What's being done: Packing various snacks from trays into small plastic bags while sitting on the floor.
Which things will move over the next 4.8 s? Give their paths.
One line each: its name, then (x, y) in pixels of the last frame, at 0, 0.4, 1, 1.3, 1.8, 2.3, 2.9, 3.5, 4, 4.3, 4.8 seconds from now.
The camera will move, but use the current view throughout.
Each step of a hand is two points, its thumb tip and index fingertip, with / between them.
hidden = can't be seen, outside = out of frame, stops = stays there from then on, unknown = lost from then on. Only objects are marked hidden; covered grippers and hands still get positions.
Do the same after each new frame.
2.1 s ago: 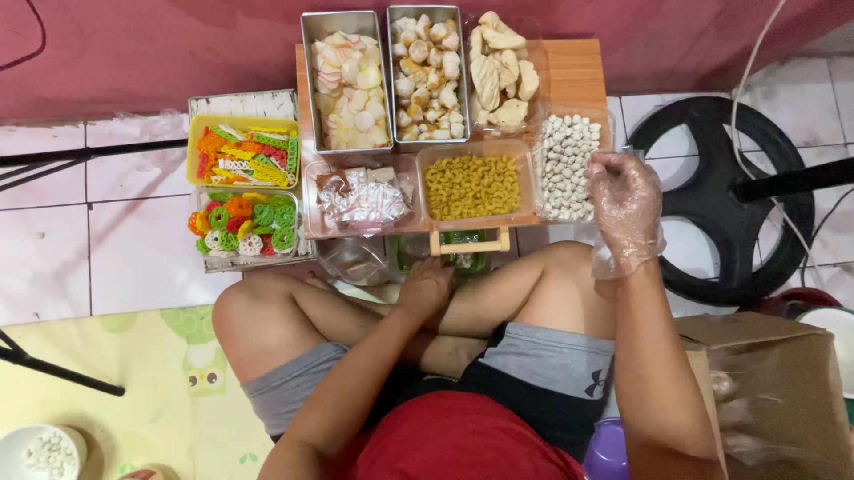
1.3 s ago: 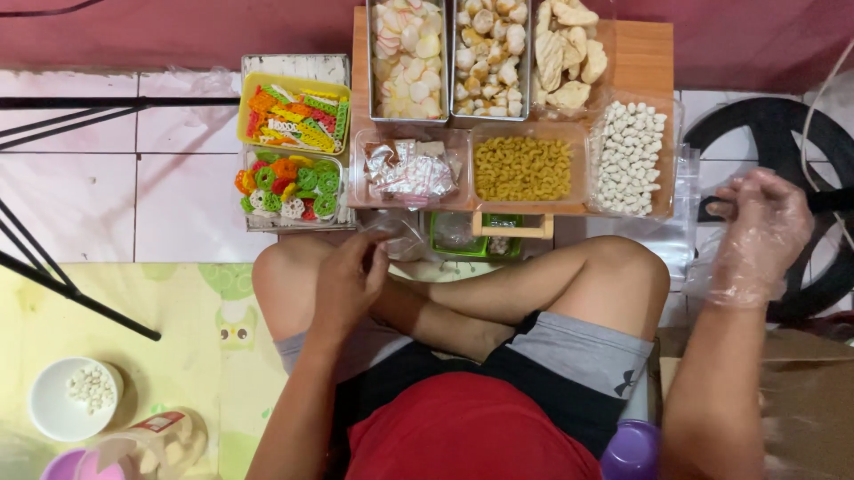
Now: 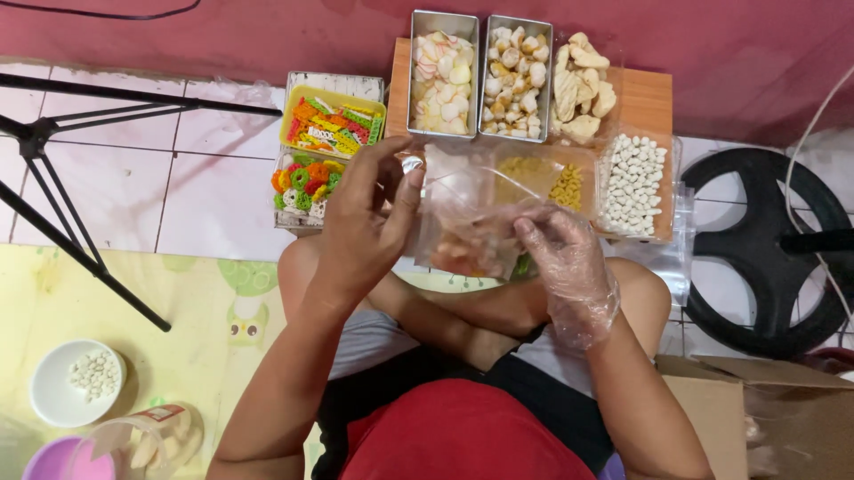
clear plastic bag filled with mixed snacks: (478, 213) (473, 218) (472, 218) (483, 212) (492, 213) (498, 216) (507, 214) (509, 211) (510, 207) stops
left hand: (412, 171)/(411, 138) (424, 203)/(431, 196) (418, 205)/(422, 212) (425, 212)/(428, 210) (419, 208)/(426, 208) (435, 196)/(441, 201) (478, 175)/(478, 161) (471, 167)/(470, 174) (474, 170)/(474, 168) (482, 177)/(480, 173) (485, 168)/(481, 161)
right hand: (510, 221)/(514, 217) (518, 208)/(518, 209) (508, 207)/(515, 213) (506, 225)/(520, 223) (526, 220)/(530, 220) (560, 191)/(562, 192) (574, 184)/(583, 188) (579, 175)/(574, 186) (562, 179)/(565, 186) (576, 175)/(574, 183) (583, 175)/(577, 183)

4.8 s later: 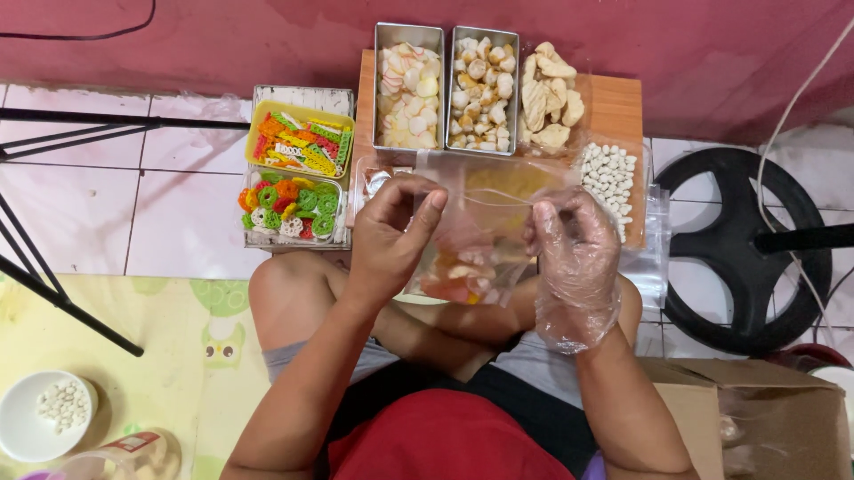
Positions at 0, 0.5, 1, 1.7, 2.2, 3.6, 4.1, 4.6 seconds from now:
clear plastic bag filled with mixed snacks: (480, 231) (479, 235) (491, 236) (490, 239) (485, 240) outside outside outside
left hand: (440, 197)/(437, 189) (458, 205)/(454, 201) (455, 213)/(466, 207) (461, 217)/(462, 200) (459, 205)/(460, 201) (450, 279)/(450, 281) (449, 285)/(450, 285) (445, 285)/(445, 286)
right hand: (541, 201)/(536, 208) (537, 207)/(537, 206) (547, 208)/(547, 210) (546, 218)/(552, 223) (544, 214)/(544, 212) outside outside outside/(805, 475)

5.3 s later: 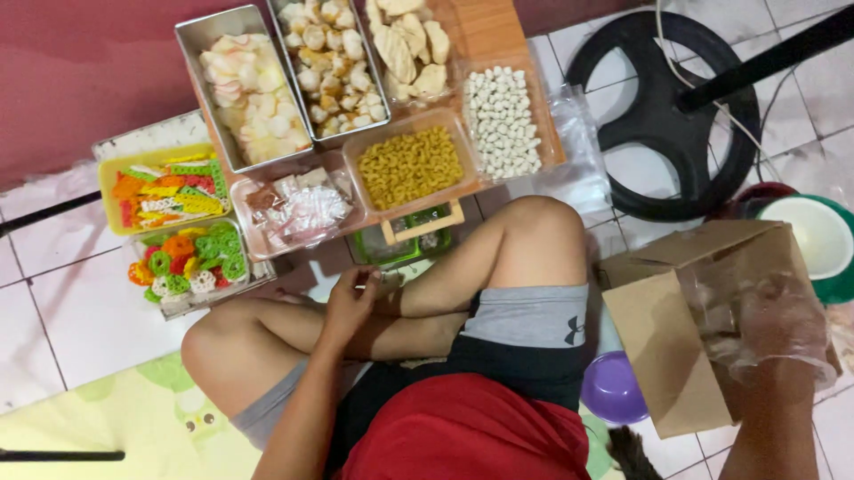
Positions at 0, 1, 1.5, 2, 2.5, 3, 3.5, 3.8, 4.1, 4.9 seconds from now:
clear zip plastic bag: hidden (577, 138) (577, 143) (625, 121) (468, 180) (363, 267) (356, 283) (356, 285) (351, 283) (358, 294)
left hand: (376, 274)/(378, 271) (376, 289)/(371, 278) (389, 289)/(370, 280) (386, 283)/(369, 273) (331, 274)/(349, 241) (271, 274)/(287, 257) (276, 275)/(291, 263) (272, 278)/(289, 264) (272, 281)/(288, 269) (286, 274)/(304, 269)
right hand: (768, 283)/(765, 284) (572, 182)/(609, 165) (579, 183)/(608, 178) (652, 137)/(660, 131) (533, 221)/(541, 207) (432, 216)/(416, 196) (400, 222)/(389, 218) (409, 226)/(393, 221) (406, 237)/(391, 211) (382, 244)/(377, 242)

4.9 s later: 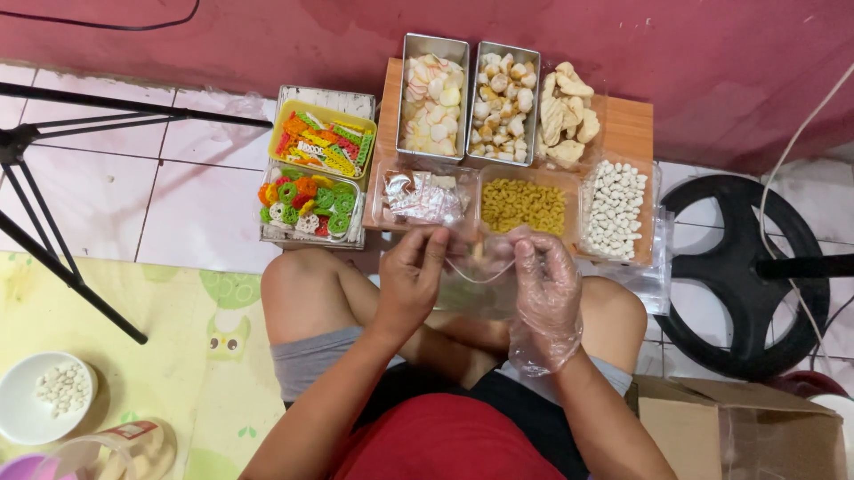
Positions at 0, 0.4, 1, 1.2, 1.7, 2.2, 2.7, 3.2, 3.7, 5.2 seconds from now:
clear zip plastic bag: (478, 276) (479, 274) (470, 273) (470, 273) (444, 268) (404, 243) (386, 233) (373, 228) (349, 239) (296, 280)
left hand: (444, 232)/(452, 235) (435, 227)/(446, 229) (452, 234)/(458, 236) (456, 236)/(462, 238) (469, 261)/(471, 252) (471, 327)/(432, 279) (369, 266)/(400, 192) (396, 259)/(388, 197) (364, 279)/(370, 189) (268, 273)/(309, 248)
right hand: (524, 243)/(515, 241) (527, 248)/(553, 202) (500, 263)/(494, 246) (499, 270)/(493, 256) (471, 288)/(466, 282) (474, 305)/(456, 288) (436, 320)/(413, 297) (418, 319)/(402, 279) (432, 306)/(406, 267) (354, 351)/(326, 310)

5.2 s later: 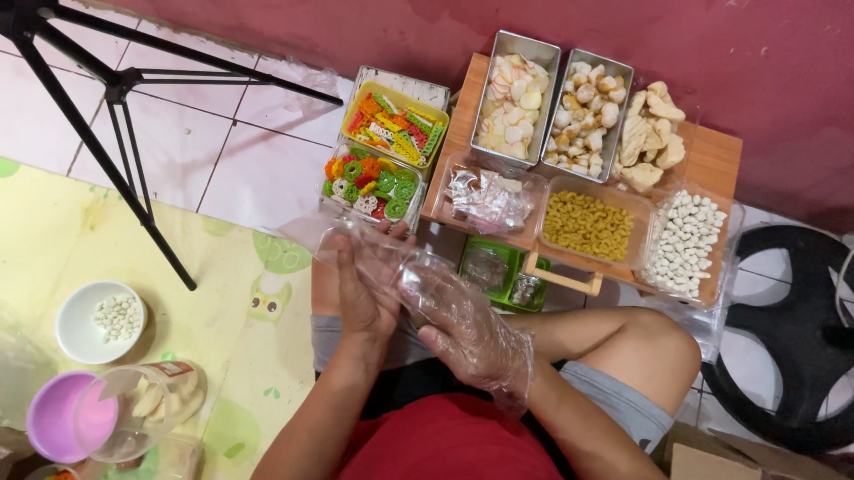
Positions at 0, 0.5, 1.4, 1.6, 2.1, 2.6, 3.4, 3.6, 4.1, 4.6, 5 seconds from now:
clear zip plastic bag: (363, 256) (327, 241) (280, 229) (298, 230) (389, 261) (353, 236) (294, 223) (294, 217) stops
yellow wheel-shaped cracker: hidden hidden hidden hidden hidden hidden hidden hidden hidden (367, 164) (324, 197)
left hand: (336, 244)/(375, 227) (317, 241)/(355, 225) (246, 224)/(309, 205) (268, 232)/(333, 216) (371, 259)/(444, 254) (404, 265)/(311, 250) (350, 208)/(279, 193) stops
right hand: (416, 336)/(394, 290) (377, 309)/(368, 272) (538, 215)/(538, 201) (493, 237)/(491, 226) (439, 320)/(410, 298) (384, 273)/(366, 251) (381, 170)/(372, 160) (367, 193)/(356, 175) (360, 182)/(371, 174) (368, 168)/(368, 160) (323, 196)/(319, 177)

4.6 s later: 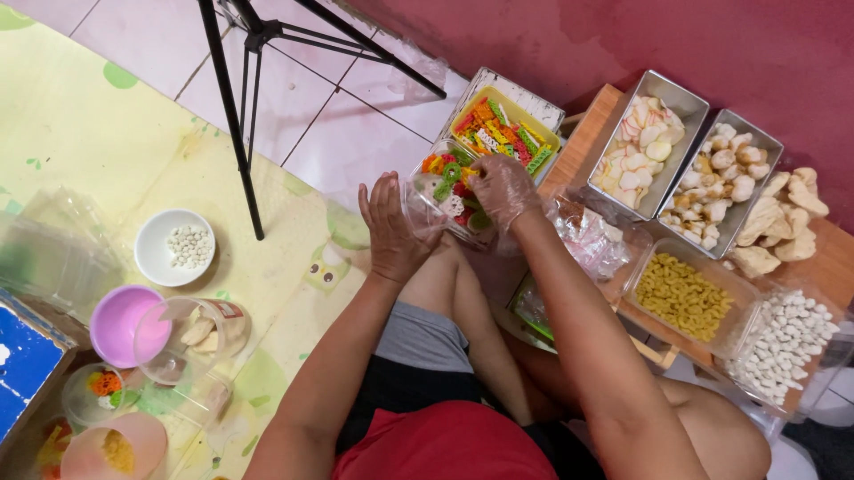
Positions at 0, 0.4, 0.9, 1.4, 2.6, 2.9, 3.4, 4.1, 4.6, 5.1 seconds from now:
yellow wheel-shaped cracker: (470, 172) (433, 201) (358, 230) (358, 227) (356, 228) (360, 229) (363, 228) (359, 228) stops
red stick cracker: hidden hidden hidden hidden (456, 184) (430, 203) (361, 217) stops
right hand: (469, 177)/(471, 168) (433, 200)/(434, 180) (535, 150)/(533, 143) (521, 154)/(522, 141) (444, 195)/(444, 185) (435, 208)/(432, 194) (461, 174)/(452, 161) (529, 146)/(535, 146) (527, 134)/(528, 138) (456, 190)/(450, 181)

